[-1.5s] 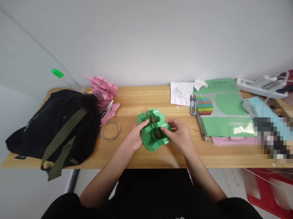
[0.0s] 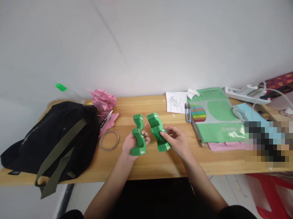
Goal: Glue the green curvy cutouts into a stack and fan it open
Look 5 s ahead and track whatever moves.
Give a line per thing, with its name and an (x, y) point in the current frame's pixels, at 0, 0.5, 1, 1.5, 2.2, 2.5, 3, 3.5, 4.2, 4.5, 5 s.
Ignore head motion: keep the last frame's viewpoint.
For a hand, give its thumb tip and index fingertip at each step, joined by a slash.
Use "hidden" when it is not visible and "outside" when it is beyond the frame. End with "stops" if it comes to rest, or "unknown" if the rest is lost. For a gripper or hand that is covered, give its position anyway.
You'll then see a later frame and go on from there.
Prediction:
green curvy cutout stack: (138, 134) (143, 135) (144, 132) (149, 133) (152, 136) (154, 138) stops
green curvy cutout stack: (158, 132) (150, 133) (150, 131) (152, 130) (155, 141) (155, 143) (154, 154) (154, 159) (163, 157) (177, 138) (155, 135)
right hand: (161, 132)/(162, 130) (152, 135)/(153, 132) (153, 132)/(150, 132) (154, 144)/(152, 131) (164, 152)/(163, 137) (164, 148)/(162, 133) (165, 159)/(165, 147) (160, 156)/(158, 156) (164, 163)/(159, 159) (175, 144)/(172, 142) (163, 135)/(159, 137)

